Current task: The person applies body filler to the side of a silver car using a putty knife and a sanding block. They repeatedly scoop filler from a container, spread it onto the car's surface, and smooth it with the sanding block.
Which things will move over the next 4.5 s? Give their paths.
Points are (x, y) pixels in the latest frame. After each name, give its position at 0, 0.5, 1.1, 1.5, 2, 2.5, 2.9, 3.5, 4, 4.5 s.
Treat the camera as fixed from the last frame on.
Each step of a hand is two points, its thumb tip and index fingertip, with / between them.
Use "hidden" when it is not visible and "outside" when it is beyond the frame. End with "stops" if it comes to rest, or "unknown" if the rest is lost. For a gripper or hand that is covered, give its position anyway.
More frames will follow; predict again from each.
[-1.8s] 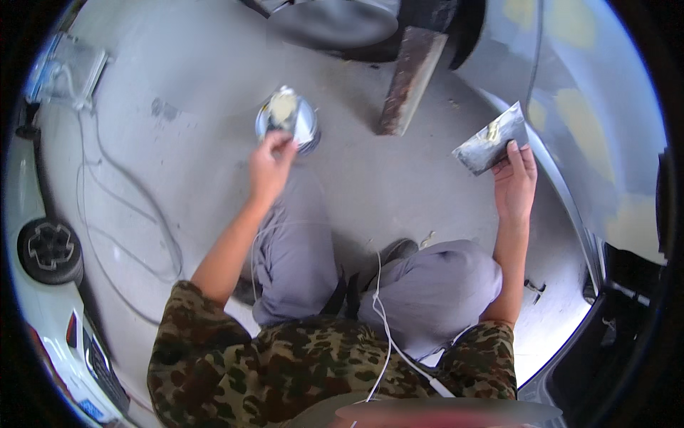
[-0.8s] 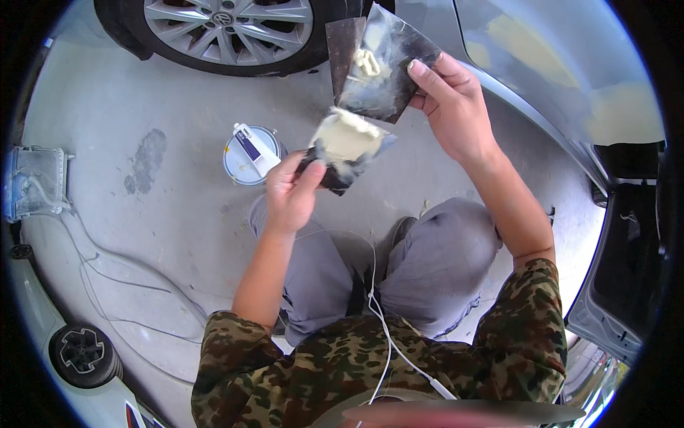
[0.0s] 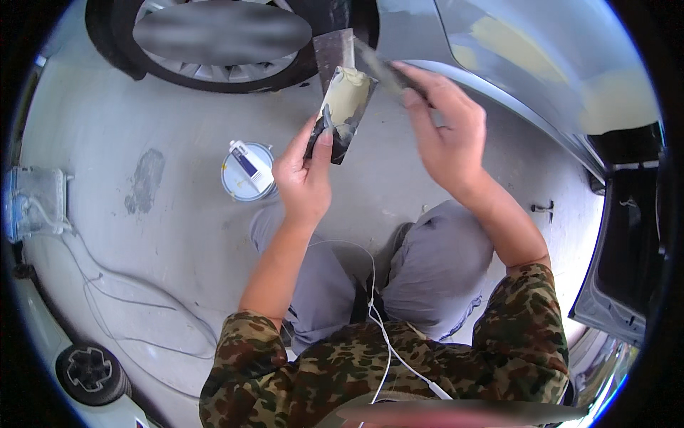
small metal scraper loaded with yellow filler: (342, 112) (325, 111) outside outside outside outside outside outside outside outside
wide rectangular metal putty spreader: (387, 73) (459, 63) (471, 49) outside outside outside outside outside outside outside
left hand: (327, 134)/(317, 110) (314, 126)/(306, 114) outside outside outside outside outside outside outside outside
right hand: (412, 93)/(397, 72) (438, 75)/(424, 59) (455, 70)/(441, 61) (461, 13)/outside (447, 3)/outside outside outside outside outside (474, 28)/(475, 19)

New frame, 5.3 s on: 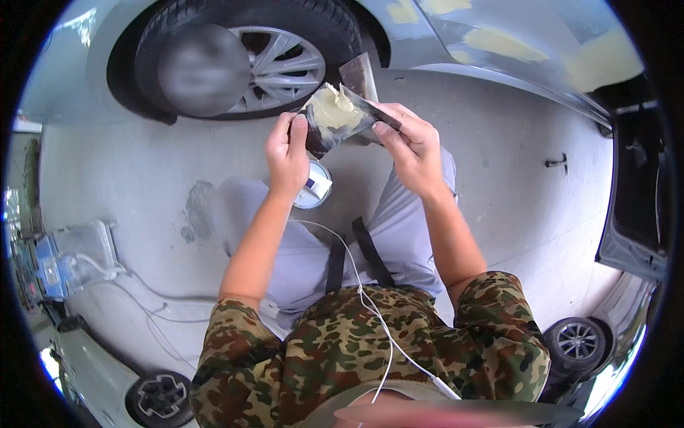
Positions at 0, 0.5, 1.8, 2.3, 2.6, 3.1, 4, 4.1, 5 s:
small metal scraper loaded with yellow filler: (331, 118) (299, 177) (284, 186) (285, 185) (282, 184) (293, 181) stops
wide rectangular metal putty spreader: (369, 112) (353, 138) (310, 176) (313, 178) (304, 185) stops
long rusty metal smoothing blade: (361, 88) (361, 88) (361, 88) (361, 88) (361, 88) (358, 88) (460, 95) (464, 81) (483, 42)
left hand: (300, 116)/(307, 126) (288, 184)/(290, 184) (280, 192)/(280, 191) (283, 191)/(283, 191) (276, 191)/(273, 189) (279, 163)/(283, 171) (352, 102)/(389, 87) (359, 88)/(402, 72) (382, 68)/(429, 41)
right hand: (377, 129)/(365, 105) (365, 124)/(360, 119) (313, 170)/(317, 172) (316, 170)/(317, 172) (308, 182)/(320, 178) (348, 109)/(344, 104) (448, 117)/(442, 98) (465, 103)/(458, 81) (488, 88)/(513, 56)

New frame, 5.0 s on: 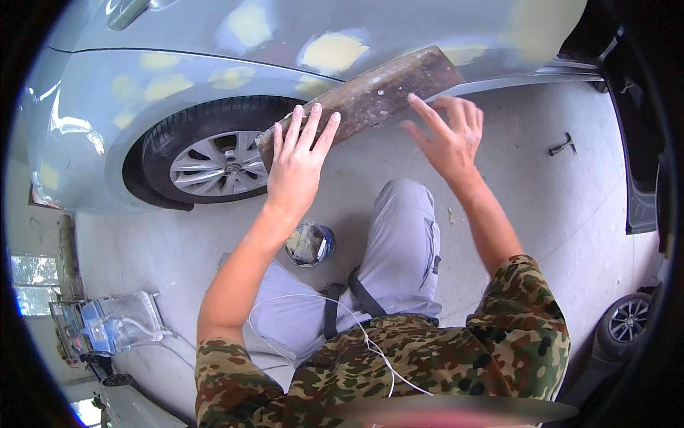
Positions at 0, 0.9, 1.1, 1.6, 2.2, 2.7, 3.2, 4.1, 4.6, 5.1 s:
long rusty metal smoothing blade: (363, 102) (341, 53) (338, 53) (342, 58) (372, 69) (376, 74) (344, 51) (337, 53) (360, 57) (379, 68)
left hand: (313, 150)/(337, 114) (295, 101)/(330, 67) (298, 103)/(333, 69) (324, 107)/(343, 76) (353, 114)/(370, 85) (356, 115)/(376, 87) (325, 99)/(347, 68) (316, 102)/(341, 69) (341, 111)/(361, 80) (360, 116)/(378, 91)
right hand: (413, 125)/(412, 90) (362, 62)/(332, 51) (362, 64)/(336, 51) (375, 68)/(349, 56) (399, 79)/(375, 68) (403, 83)/(382, 73) (374, 60)/(351, 47) (370, 61)/(347, 49) (386, 71)/(368, 60) (401, 81)/(385, 72)

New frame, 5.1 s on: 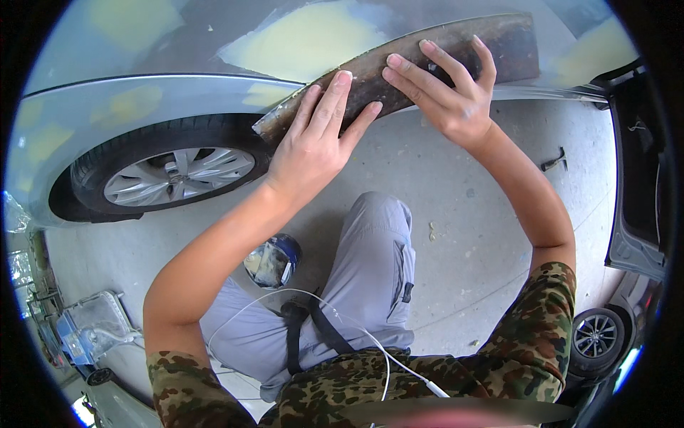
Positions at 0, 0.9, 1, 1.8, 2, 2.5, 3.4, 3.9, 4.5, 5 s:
long rusty metal smoothing blade: (387, 73) (343, 47) (341, 47) (401, 75) (406, 88) (339, 44) (406, 72) (331, 77) (139, 315) (156, 304)
left hand: (341, 132)/(373, 99) (284, 113)/(342, 76) (287, 113)/(344, 76) (350, 128)/(390, 102) (352, 142)/(398, 113) (270, 111)/(341, 71) (353, 129)/(395, 99) (245, 219)/(233, 191) (158, 307)/(145, 296) (174, 299)/(163, 289)
right hand: (408, 88)/(387, 73) (382, 56)/(358, 29) (381, 58)/(357, 31) (419, 90)/(396, 72) (425, 100)/(404, 82) (370, 55)/(350, 28) (420, 91)/(400, 70) (293, 284)/(247, 292) (290, 244)/(306, 231) (291, 246)/(296, 244)

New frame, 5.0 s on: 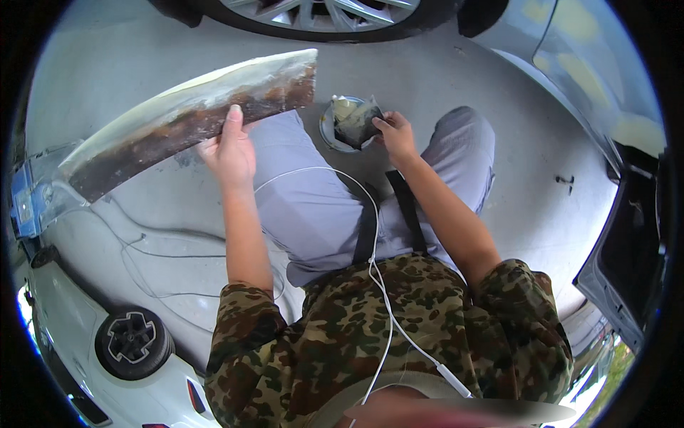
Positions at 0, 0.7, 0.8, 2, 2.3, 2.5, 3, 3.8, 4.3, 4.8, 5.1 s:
wide rectangular metal putty spreader: (359, 122) (364, 125) (363, 125) (411, 79) (431, 130) (470, 119) (627, 98) (599, 84) (586, 134) (604, 124) (636, 124)
long rusty metal smoothing blade: (192, 114) (263, 78) (261, 79) (405, 123) hidden hidden hidden hidden (554, 48) (542, 49) (529, 43)
left hand: (229, 113)/(218, 94) (233, 107)/(218, 88) (232, 108)/(218, 89) (372, 152)/(383, 122) (326, 132)/(328, 92) (296, 119)/(300, 82) (278, 115)/(273, 75) (298, 82)/(286, 39) (395, 53)/(398, 18) (438, 114)/(437, 98) (414, 76)/(410, 63)
right hand: (373, 118)/(378, 118) (371, 113)/(374, 113) (372, 113)/(376, 113) (386, 80)/(366, 51) (418, 102)/(405, 96) (460, 106)/(447, 99) (561, 69)/(581, 64) (532, 72)/(533, 50) (544, 104)/(538, 95) (536, 60)/(522, 56) (567, 64)/(561, 60)

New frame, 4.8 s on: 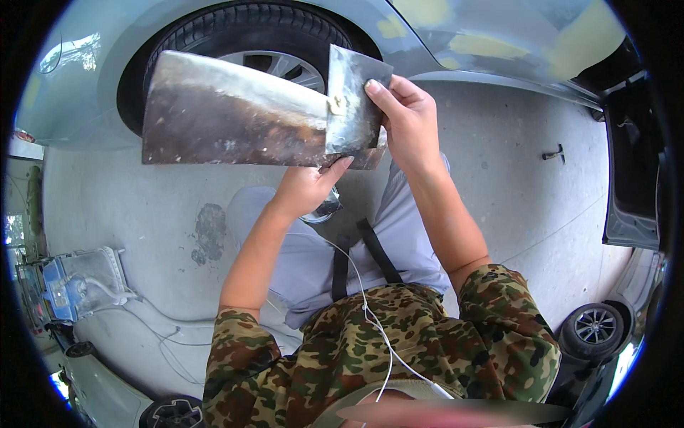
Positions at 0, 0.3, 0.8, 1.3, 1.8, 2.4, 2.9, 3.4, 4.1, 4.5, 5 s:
small metal scraper loaded with yellow filler: (328, 203) (328, 203) (328, 203) (328, 203) (321, 195) (360, 162) (366, 162) (374, 133) (303, 145) (283, 152) (301, 145)
wide rectangular metal putty spreader: (356, 102) (371, 75) (436, 148) (430, 149) (398, 134) (397, 111) (406, 145) (382, 133) (410, 72) outside outside
long rusty metal smoothing blade: (262, 120) (308, 96) (337, 98) (357, 105) stops
left hand: (346, 163)/(345, 152) (338, 141)/(333, 132) (336, 132)/(333, 129) (302, 151)/(296, 152) (326, 212)/(312, 214) (338, 178)/(341, 176) (346, 174)/(351, 169) (362, 159)/(359, 144) (290, 161)/(293, 152) (273, 168)/(278, 160) (289, 162)/(292, 154)
right hand: (370, 84)/(364, 88) (398, 64)/(395, 65) (455, 146)/(454, 144) (446, 142)/(445, 142) (416, 127)/(415, 127) (412, 116)/(400, 108) (419, 148)/(413, 138) (402, 151)/(393, 136) (422, 59)/(415, 52) outside outside

